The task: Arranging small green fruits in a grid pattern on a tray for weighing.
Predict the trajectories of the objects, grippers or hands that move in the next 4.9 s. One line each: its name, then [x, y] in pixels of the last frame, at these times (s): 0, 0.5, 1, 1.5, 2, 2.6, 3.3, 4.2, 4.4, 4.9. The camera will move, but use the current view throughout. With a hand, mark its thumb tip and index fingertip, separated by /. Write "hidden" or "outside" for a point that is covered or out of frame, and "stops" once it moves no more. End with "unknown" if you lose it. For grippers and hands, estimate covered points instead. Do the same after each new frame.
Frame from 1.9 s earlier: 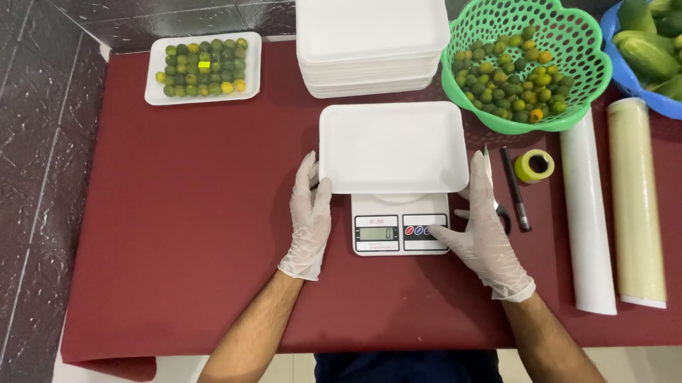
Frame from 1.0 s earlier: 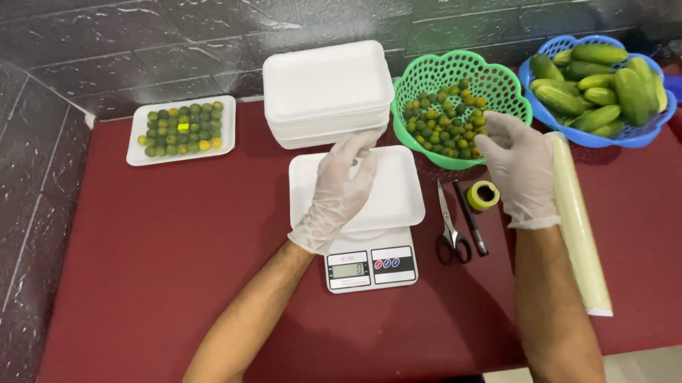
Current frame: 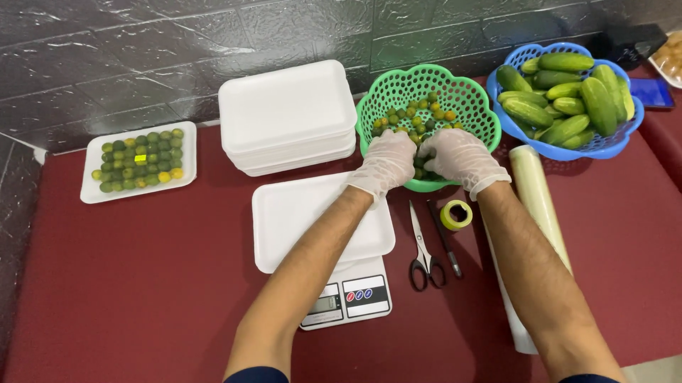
small green citrus fruit: hidden hidden [401, 146] [345, 164] [319, 182] [313, 186] stops
left hand: [409, 161]/[407, 162] [414, 155]/[414, 155] [402, 153]/[402, 137] [353, 169]/[352, 151] [315, 188]/[320, 175] [311, 191]/[317, 180] [306, 185]/[309, 173] [389, 147]/[396, 139] [390, 155]/[395, 148] [387, 158]/[392, 151]
right hand: [429, 167]/[419, 157] [423, 156]/[416, 151] [410, 153]/[404, 143] [351, 178]/[350, 154] [328, 187]/[323, 171] [326, 192]/[320, 180] [334, 177]/[327, 162] [404, 159]/[400, 152] [405, 156]/[404, 152] [410, 147]/[407, 142]

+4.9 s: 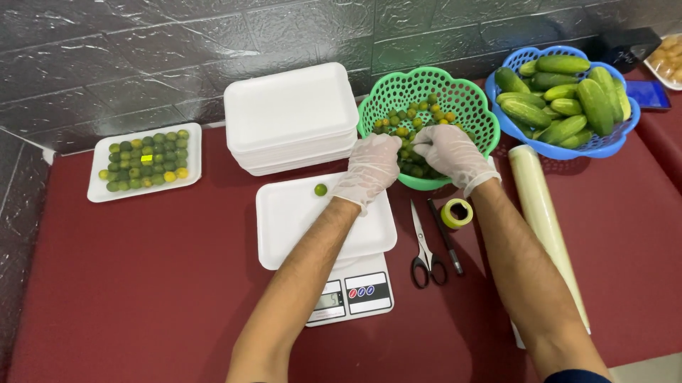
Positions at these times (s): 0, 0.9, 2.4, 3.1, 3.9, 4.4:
small green citrus fruit: hidden [368, 146] [324, 195] [323, 197] [316, 199] [316, 199]
left hand: [393, 159]/[398, 153] [369, 152]/[370, 138] [319, 203]/[319, 195] [321, 195]/[316, 184] [390, 149]/[397, 145] [392, 154]/[402, 132]
right hand: [416, 148]/[413, 144] [369, 157]/[368, 137] [336, 204]/[328, 186] [358, 174]/[355, 160] [407, 150]/[408, 136] [406, 150]/[401, 138]

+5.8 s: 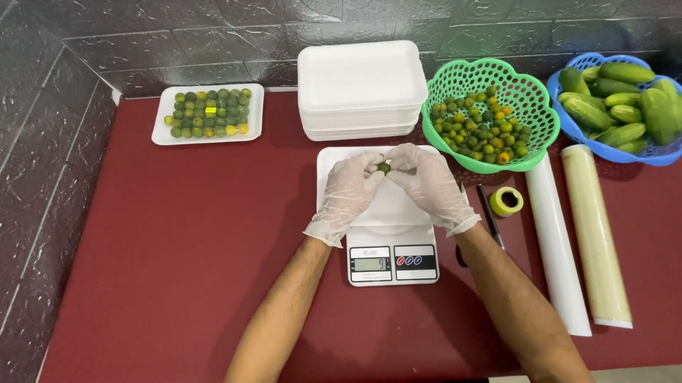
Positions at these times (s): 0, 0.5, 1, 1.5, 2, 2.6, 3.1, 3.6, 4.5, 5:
small green citrus fruit: [384, 168] [380, 179] stops
small yellow-green citrus fruit: hidden hidden hidden hidden hidden hidden [468, 132] [476, 123] [408, 153] [384, 185]
left hand: [384, 176]/[384, 160] [378, 187]/[378, 178] [376, 186]/[372, 180] [376, 184]/[372, 172] [453, 141]/[450, 136] [461, 128]/[470, 119] [459, 135]/[470, 125] [469, 129]/[478, 117] [406, 163]/[408, 146] [382, 194]/[382, 182]
right hand: [389, 179]/[386, 159] [385, 189]/[383, 170] [387, 190]/[385, 172] [404, 177]/[405, 157] [515, 111]/[515, 97] [475, 138]/[471, 127] [467, 139]/[465, 131] [474, 130]/[473, 117] [401, 164]/[410, 144] [382, 193]/[381, 175]

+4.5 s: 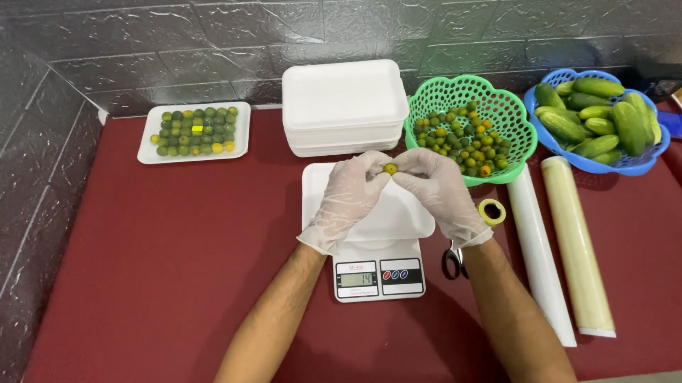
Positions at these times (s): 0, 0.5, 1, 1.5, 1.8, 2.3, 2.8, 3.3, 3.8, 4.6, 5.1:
small yellow-green citrus fruit: [390, 168] [368, 199] [367, 205] stops
small green citrus fruit: hidden hidden hidden hidden hidden hidden hidden hidden [455, 137] [442, 156] [389, 194]
left hand: [390, 178]/[391, 161] [368, 207]/[368, 196] [363, 213]/[363, 204] [363, 215]/[361, 201] [363, 215]/[360, 202] [362, 214]/[358, 201] [411, 175]/[408, 163] [439, 142]/[447, 135] [448, 137]/[452, 126] [436, 161]/[441, 146] [387, 201]/[391, 186]
right hand: [384, 178]/[392, 159] [366, 207]/[365, 190] [367, 214]/[369, 203] [369, 215]/[371, 201] [370, 216]/[372, 201] [374, 213]/[373, 198] [458, 148]/[457, 134] [452, 150]/[451, 140] [452, 145]/[456, 130] [437, 167]/[440, 145] [386, 198]/[386, 182]

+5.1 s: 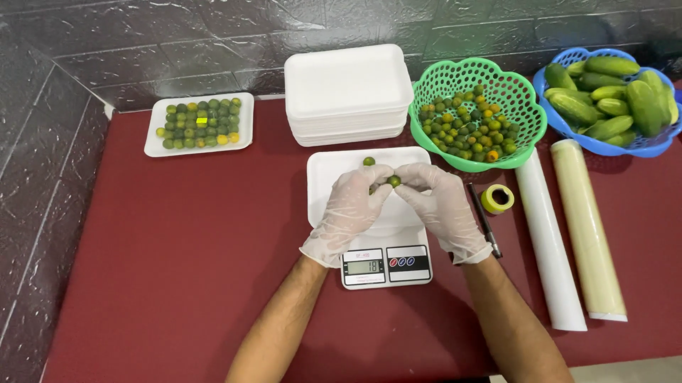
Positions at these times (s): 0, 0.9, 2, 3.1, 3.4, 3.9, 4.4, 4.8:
small green citrus fruit: [394, 181] [374, 206] [370, 210] stops
left hand: [393, 188]/[396, 173] [370, 216]/[367, 204] [374, 182]/[370, 178] [446, 118]/[453, 106] [447, 119]/[456, 115] [456, 130]/[467, 126] [444, 123]/[453, 118] [439, 128]/[447, 118]
right hand: [391, 186]/[391, 169] [372, 217]/[374, 201] [433, 163]/[429, 150] [470, 122]/[462, 112] [479, 120]/[470, 117] [490, 136]/[481, 130] [474, 133]/[467, 129] [450, 132]/[450, 127]

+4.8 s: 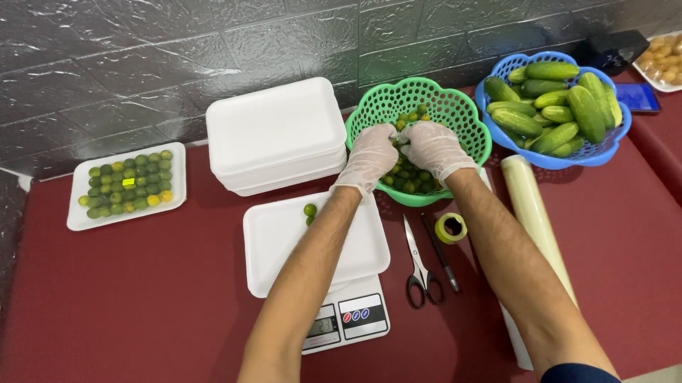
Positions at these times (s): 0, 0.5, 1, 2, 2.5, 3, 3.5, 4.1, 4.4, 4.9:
small green citrus fruit: [400, 139] [401, 142] [358, 159] [325, 197] [326, 199] [327, 199] [327, 198] [323, 202] [321, 204] [318, 207]
left hand: [390, 150]/[398, 137] [390, 143]/[400, 134] [356, 167]/[359, 149] [314, 200]/[318, 189] [315, 204]/[319, 192] [313, 202]/[318, 188] [312, 202]/[318, 191] [325, 181]/[331, 170] [369, 157]/[376, 146] [399, 139]/[406, 132]
right hand: [404, 150]/[404, 144] [403, 144]/[402, 134] [354, 172]/[357, 152] [329, 206]/[324, 189] [332, 210]/[327, 192] [333, 212]/[329, 193] [329, 211]/[326, 193] [361, 169]/[360, 153] [424, 128]/[421, 116] [435, 136]/[427, 129]

